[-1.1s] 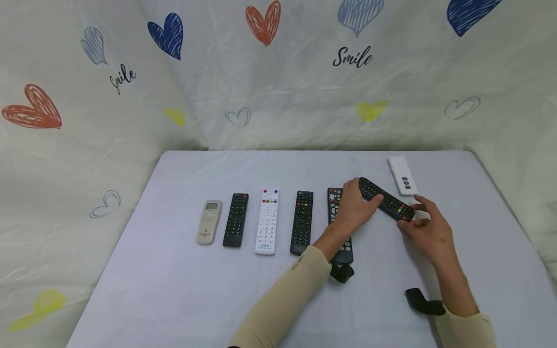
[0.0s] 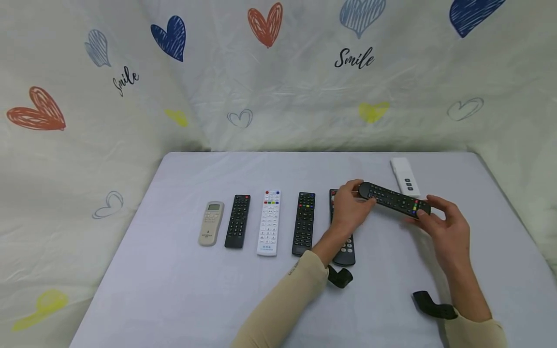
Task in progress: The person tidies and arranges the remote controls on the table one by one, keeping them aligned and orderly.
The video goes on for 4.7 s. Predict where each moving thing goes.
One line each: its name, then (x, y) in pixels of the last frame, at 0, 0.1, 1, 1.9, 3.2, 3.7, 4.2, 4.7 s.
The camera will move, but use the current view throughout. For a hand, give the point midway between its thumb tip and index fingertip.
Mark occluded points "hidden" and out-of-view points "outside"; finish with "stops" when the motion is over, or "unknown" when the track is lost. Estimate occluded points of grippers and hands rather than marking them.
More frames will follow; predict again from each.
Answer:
black rounded remote control: (394, 200) (395, 200) (402, 203) (408, 207) (403, 215) (400, 218) (398, 220) (392, 221)
left hand: (378, 190) (378, 190) (389, 200) (398, 213) (401, 227) (400, 232) (399, 237) (396, 236)
right hand: (429, 205) (430, 204) (442, 204) (441, 201) (431, 200) (424, 196) (417, 196) (407, 194)

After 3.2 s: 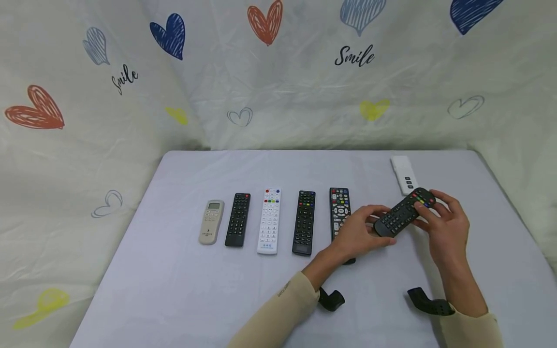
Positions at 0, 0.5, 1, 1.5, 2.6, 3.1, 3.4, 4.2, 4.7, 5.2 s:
black rounded remote control: (404, 213) (401, 216) (398, 218) (393, 220) (384, 223) (382, 224) stops
left hand: (402, 225) (401, 230) (400, 235) (397, 234) (395, 240) stops
right hand: (431, 198) (425, 194) (417, 194) (408, 192) (393, 198) (389, 199) (387, 199) (385, 200) stops

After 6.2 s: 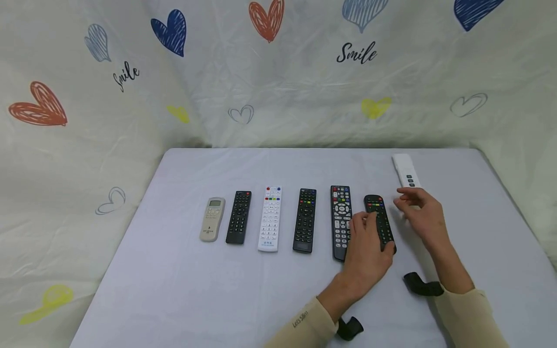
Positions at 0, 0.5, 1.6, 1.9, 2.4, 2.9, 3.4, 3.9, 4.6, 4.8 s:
white three-button remote control: (406, 173) (406, 173) (407, 173) (402, 174) (396, 176) (390, 178) stops
left hand: (393, 228) (393, 225) (391, 209) (388, 202) (384, 189) (379, 181) (375, 173) stops
right hand: (406, 195) (423, 192) (422, 187) (419, 187) (418, 189) (415, 188) (413, 188) stops

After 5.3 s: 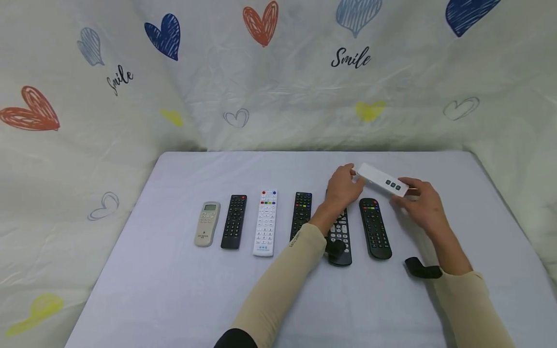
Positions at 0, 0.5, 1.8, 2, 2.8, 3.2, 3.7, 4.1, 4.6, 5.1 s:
white three-button remote control: (383, 180) (383, 176) (382, 184) (384, 185) (390, 195) (394, 196) (395, 197) (397, 199) (401, 203) (404, 205)
left hand: (365, 171) (368, 171) (372, 183) (375, 187) (391, 206) (395, 208) (398, 210) (400, 212) (404, 217) (408, 220)
right hand: (405, 190) (404, 184) (410, 180) (412, 180) (418, 183) (419, 182) (418, 183) (420, 184) stops

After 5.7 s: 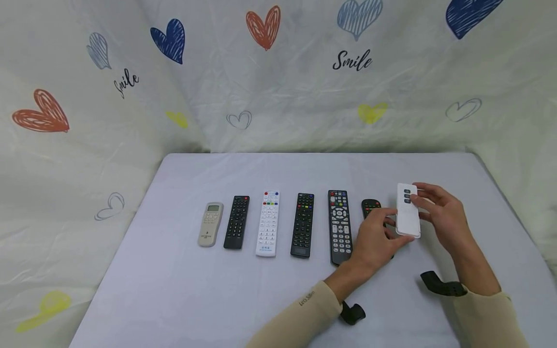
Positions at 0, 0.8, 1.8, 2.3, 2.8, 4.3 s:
white three-button remote control: (407, 210) (410, 214) (408, 219) (408, 222) stops
right hand: (420, 190) (420, 194) (418, 199) stops

